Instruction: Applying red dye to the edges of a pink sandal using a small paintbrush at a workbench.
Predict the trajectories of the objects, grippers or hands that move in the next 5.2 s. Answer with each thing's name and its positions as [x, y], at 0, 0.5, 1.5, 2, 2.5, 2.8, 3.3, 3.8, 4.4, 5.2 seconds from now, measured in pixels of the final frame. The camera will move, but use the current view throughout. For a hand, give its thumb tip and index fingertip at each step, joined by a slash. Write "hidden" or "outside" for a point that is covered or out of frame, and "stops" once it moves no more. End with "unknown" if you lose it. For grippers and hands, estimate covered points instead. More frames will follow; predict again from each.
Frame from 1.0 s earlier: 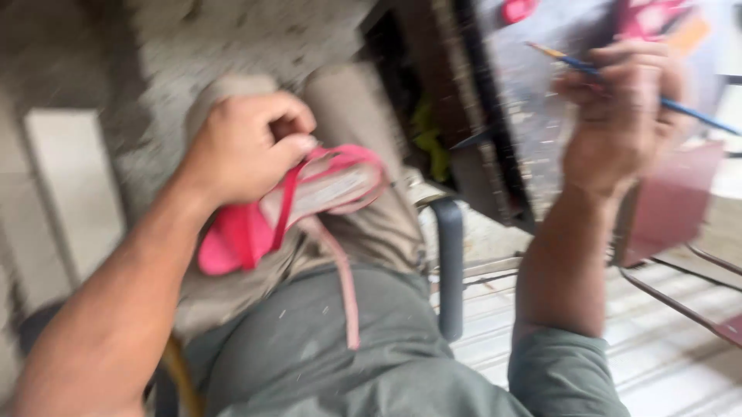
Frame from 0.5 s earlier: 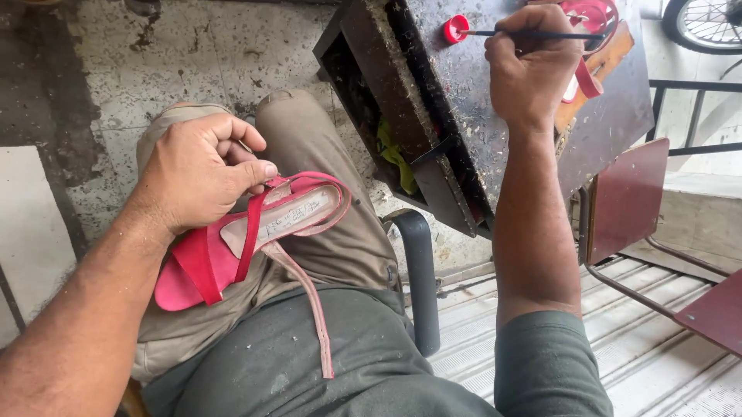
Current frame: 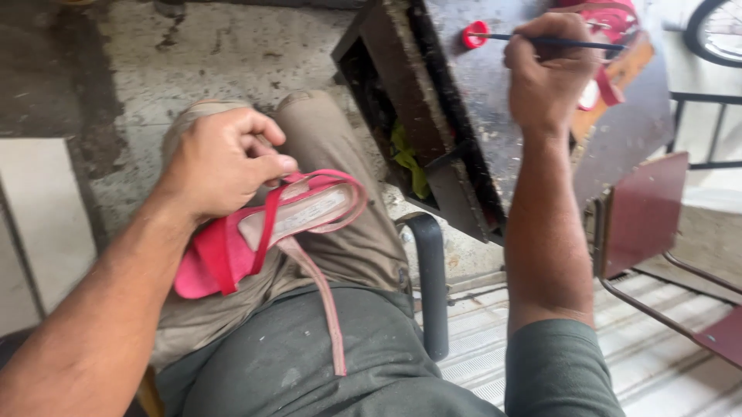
small blue paintbrush: [550, 42] [407, 227] [367, 219] [355, 229] [357, 221] [364, 217] [364, 220] [363, 221] [362, 218] [350, 232]
left hand: [289, 163]/[279, 147] [300, 168]/[284, 151] [303, 171]/[288, 150] [304, 170]/[289, 148] [298, 164]/[287, 142] [290, 165]/[281, 138] [287, 164]/[277, 134] stops
right hand: [521, 37]/[527, 34] [369, 211]/[383, 221] [326, 206]/[343, 214] [319, 216]/[333, 227] [328, 210]/[334, 223] [334, 204]/[338, 220] [339, 210]/[338, 223] [337, 209]/[336, 225] [336, 210]/[336, 221] [322, 214]/[326, 231]

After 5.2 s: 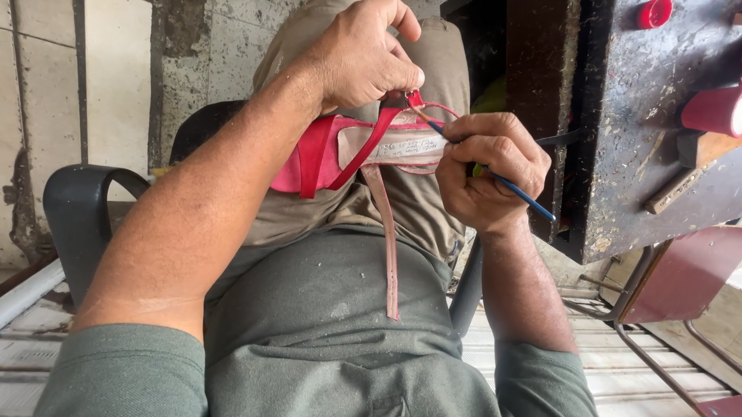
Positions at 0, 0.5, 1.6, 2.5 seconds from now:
small blue paintbrush: [483, 164] [489, 162] [498, 152] [641, 164]
left hand: [413, 80]/[413, 44] [413, 82]/[412, 45] [412, 79]/[412, 43] [383, 176]/[396, 169]
right hand: [456, 137]/[459, 155] [462, 137]/[457, 152] [465, 132]/[467, 145] [618, 143]/[635, 146]

